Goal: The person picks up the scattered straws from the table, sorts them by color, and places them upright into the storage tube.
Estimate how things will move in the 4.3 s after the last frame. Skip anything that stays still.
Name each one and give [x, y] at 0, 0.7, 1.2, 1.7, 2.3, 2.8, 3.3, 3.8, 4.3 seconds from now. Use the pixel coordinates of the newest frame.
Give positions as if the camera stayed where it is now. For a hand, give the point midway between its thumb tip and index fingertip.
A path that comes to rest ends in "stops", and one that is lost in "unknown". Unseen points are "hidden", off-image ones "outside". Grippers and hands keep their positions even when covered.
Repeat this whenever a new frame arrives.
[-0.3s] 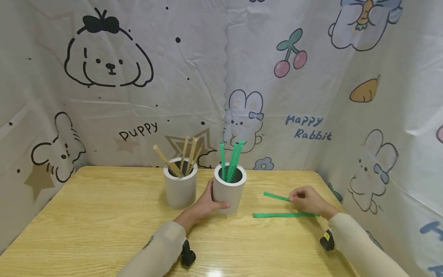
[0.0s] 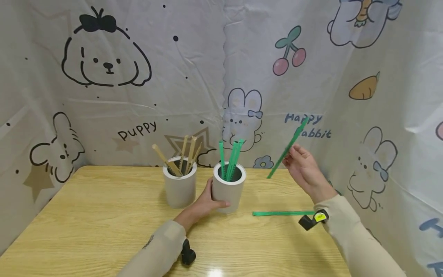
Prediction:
green wrapped straw: [289, 148] [244, 164] [244, 164] [244, 164] [244, 164] [244, 164] [244, 164] hidden hidden
green wrapped straw: [285, 213] [285, 213] [285, 213] [281, 210] [284, 167] [269, 146] [250, 156] hidden hidden
right hand: [284, 151] [260, 169] [287, 204] [287, 207] [279, 173] [262, 156] [246, 164] [241, 171] [247, 171]

